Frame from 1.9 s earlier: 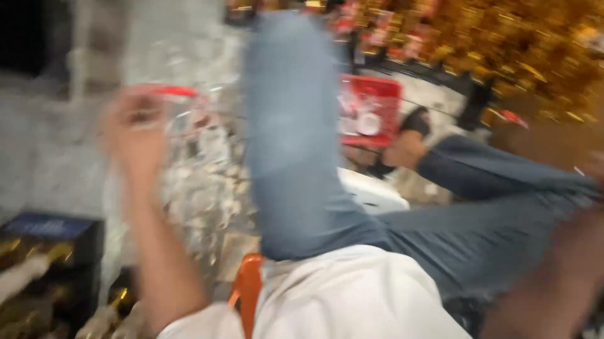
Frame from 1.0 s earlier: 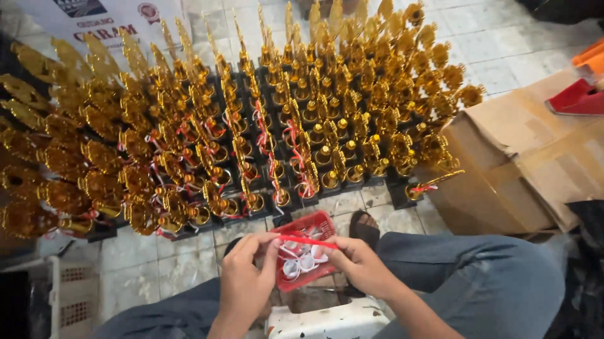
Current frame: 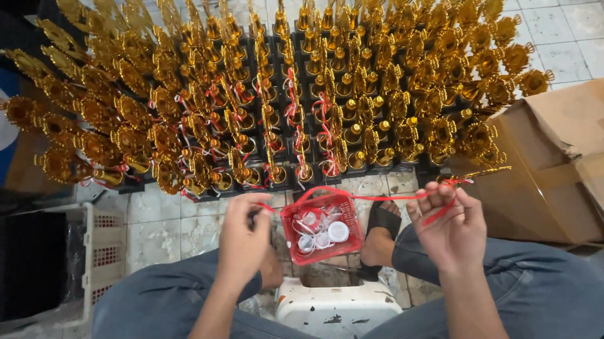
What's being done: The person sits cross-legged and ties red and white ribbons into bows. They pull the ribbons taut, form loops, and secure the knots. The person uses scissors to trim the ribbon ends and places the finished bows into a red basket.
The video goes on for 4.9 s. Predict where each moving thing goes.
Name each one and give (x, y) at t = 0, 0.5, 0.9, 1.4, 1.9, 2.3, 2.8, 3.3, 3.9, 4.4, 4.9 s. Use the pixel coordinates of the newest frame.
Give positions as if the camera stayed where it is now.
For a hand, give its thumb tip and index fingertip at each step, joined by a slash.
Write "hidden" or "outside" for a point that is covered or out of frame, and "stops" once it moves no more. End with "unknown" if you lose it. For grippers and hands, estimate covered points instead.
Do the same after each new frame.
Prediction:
short red ribbon piece: (354, 197) (363, 246) (356, 244) (400, 213) (390, 238) (380, 230) (349, 227) (343, 232) (341, 229) (336, 230) (333, 237)
left hand: (264, 212)/(272, 199) (342, 261)/(351, 253) (346, 256)/(353, 263) (336, 249)/(335, 236) (341, 233)/(342, 236) (328, 223)/(328, 227) (332, 228)/(336, 224) (337, 233)/(341, 229) (336, 239)/(338, 235) (334, 235)/(338, 236) (330, 238)/(331, 237)
right hand: (456, 190)/(446, 192) (364, 230)/(368, 224) (371, 224)/(372, 213) (437, 191)/(442, 185) (402, 205)/(402, 200) (398, 207)/(397, 200) (352, 240)/(356, 227) (351, 235)/(348, 230) (345, 232)/(364, 214) (344, 234)/(345, 232) (345, 238)/(346, 238)

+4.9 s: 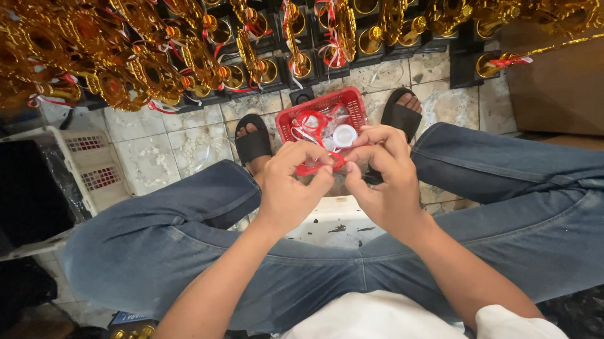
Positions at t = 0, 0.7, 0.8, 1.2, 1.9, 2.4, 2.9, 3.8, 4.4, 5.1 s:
short red ribbon piece: (332, 163) (337, 161) (336, 162) (335, 167) (333, 172) (343, 164) (344, 165) (343, 156) (337, 163) (341, 158)
left hand: (328, 165)/(329, 164) (328, 163)/(332, 165) (327, 162)/(332, 166) (333, 168)/(334, 167) (339, 178)/(340, 171) (338, 165)/(333, 147) (332, 164)/(332, 167) (338, 163)/(339, 163) (332, 164)/(332, 161) (336, 161)/(333, 159)
right hand: (349, 162)/(350, 163) (344, 164)/(341, 165) (344, 165)/(340, 167) (341, 164)/(338, 171) (341, 168)/(343, 171) (353, 156)/(356, 158) (347, 163)/(347, 162) (348, 164)/(345, 164) stops

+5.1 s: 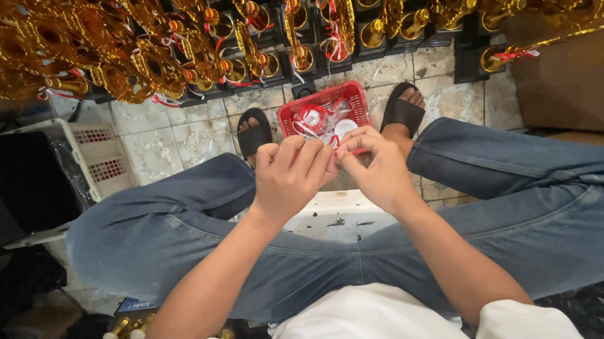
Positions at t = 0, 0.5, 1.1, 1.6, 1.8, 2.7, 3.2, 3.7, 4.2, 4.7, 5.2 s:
short red ribbon piece: (336, 149) (332, 156) (336, 151) (340, 148) (339, 148) (337, 150) (328, 148) (287, 120) (219, 158) (82, 177) (49, 179)
left hand: (329, 151)/(327, 149) (318, 142)/(323, 138) (325, 155)/(323, 154) (328, 147)/(330, 148) (332, 152)/(333, 150) (337, 153)/(335, 148) (301, 127)/(316, 156) (269, 128)/(286, 134) (119, 115)/(136, 101) outside outside
right hand: (339, 155)/(336, 157) (344, 152)/(337, 153) (345, 150)/(338, 151) (345, 151)/(338, 152) (344, 153)/(336, 155) (346, 151)/(339, 155) (361, 133)/(349, 134) (318, 144)/(334, 86) (289, 191)/(288, 203) (346, 128)/(341, 108) (350, 116)/(362, 122)

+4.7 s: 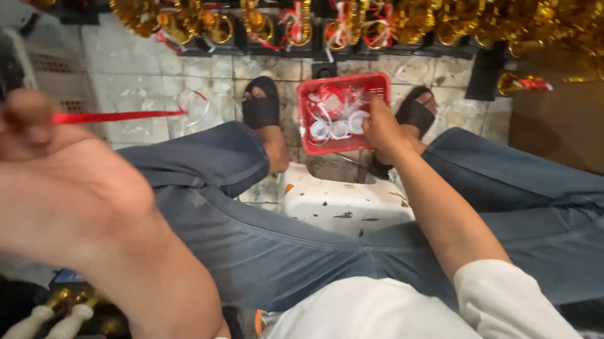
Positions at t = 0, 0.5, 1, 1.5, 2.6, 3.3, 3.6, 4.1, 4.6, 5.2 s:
short red ribbon piece: (113, 117) (114, 112) (348, 139) (261, 94) (263, 86) (308, 125) (303, 120) (294, 128) (290, 120) (288, 119)
tangled red and white ribbon scraps: (363, 99) (373, 104) (386, 148) (409, 114) (422, 70) (429, 94) (415, 101) (414, 112) (427, 107) (465, 90)
left hand: outside outside/(9, 53) (375, 138)/(380, 129) (243, 38)/(267, 39) (251, 60)/(276, 62) (305, 85)/(317, 88) (301, 82)/(312, 87) (292, 72)/(300, 73) (289, 72)/(300, 70) (289, 64)/(297, 66)
right hand: (368, 119)/(367, 97) (384, 108)/(393, 116) (401, 159)/(396, 175) (413, 108)/(415, 124) (437, 83)/(434, 77) (414, 117)/(428, 100) (394, 132)/(401, 125) (447, 104)/(441, 109) (379, 146)/(381, 135) (447, 87)/(456, 74)

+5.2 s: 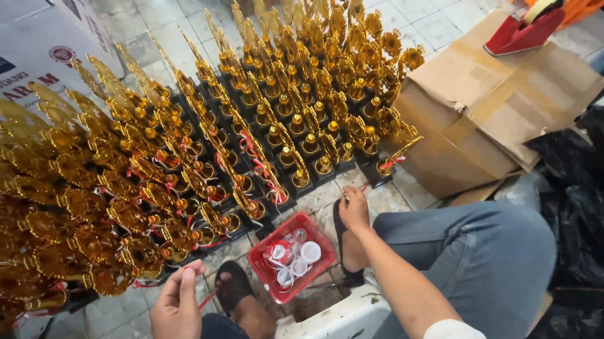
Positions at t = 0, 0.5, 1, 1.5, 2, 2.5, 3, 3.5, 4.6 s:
short red ribbon piece: (205, 300) (182, 317) (121, 307) (207, 285) (177, 281) (142, 293) (154, 286) (177, 272) (208, 258)
long red ribbon from spool: hidden hidden hidden (266, 233) (222, 274) (160, 301) (149, 296) (186, 275) (217, 258)
long white ribbon from spool: hidden hidden hidden hidden hidden (275, 276) (286, 257) (291, 265) (304, 254)
left hand: (189, 270)/(198, 266) (156, 295)/(165, 281) (129, 309)/(136, 294) (208, 277)/(222, 269) (190, 275)/(208, 257) (153, 285)/(164, 263) (166, 279)/(175, 259) (188, 271)/(205, 253) (222, 258)/(229, 243)
right hand: (343, 197)/(344, 187) (323, 234)/(317, 228) (284, 241)/(287, 238) (274, 237)/(279, 246) (249, 276)/(251, 282) (276, 279)/(273, 276) (282, 263)/(293, 264) (297, 257)/(296, 257) (315, 260)/(317, 262)

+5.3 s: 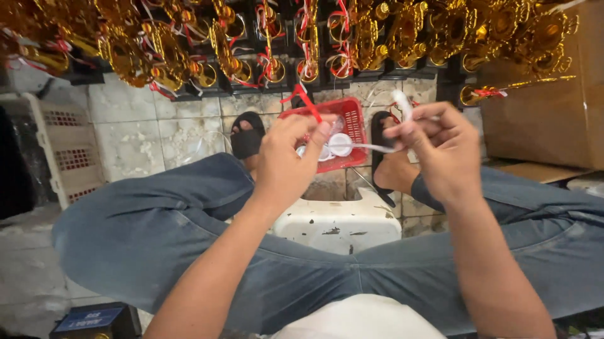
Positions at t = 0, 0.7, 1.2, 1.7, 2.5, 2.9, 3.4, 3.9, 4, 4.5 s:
short red ribbon piece: (304, 97) (324, 98) (207, 127) (206, 117) (350, 131) (346, 107) (335, 126) (348, 126) (345, 123) (339, 122)
long red ribbon from spool: (314, 113) (329, 107) (215, 85) (214, 93) (357, 132) (347, 122) (342, 132) (354, 133) (351, 131) (345, 129)
long white ribbon from spool: (392, 141) (414, 129) (473, 112) (500, 113) (368, 133) (356, 140) (357, 150) (366, 151) (363, 150) (357, 150)
left hand: (330, 126)/(330, 129) (327, 126)/(336, 130) (131, 105)/(125, 90) (147, 100)/(155, 101) (371, 162)/(374, 156) (369, 146)/(364, 133) (354, 137)/(343, 141) (367, 141)/(357, 142) (364, 139)/(354, 136) (359, 138)/(349, 139)
right hand: (403, 123)/(410, 115) (430, 124)/(436, 119) (494, 99)/(494, 100) (509, 104)/(508, 101) (373, 151)/(371, 145) (361, 159)/(361, 151) (357, 161)/(355, 150) (362, 160)/(358, 158) (362, 160)/(359, 161) (359, 162)/(362, 171)

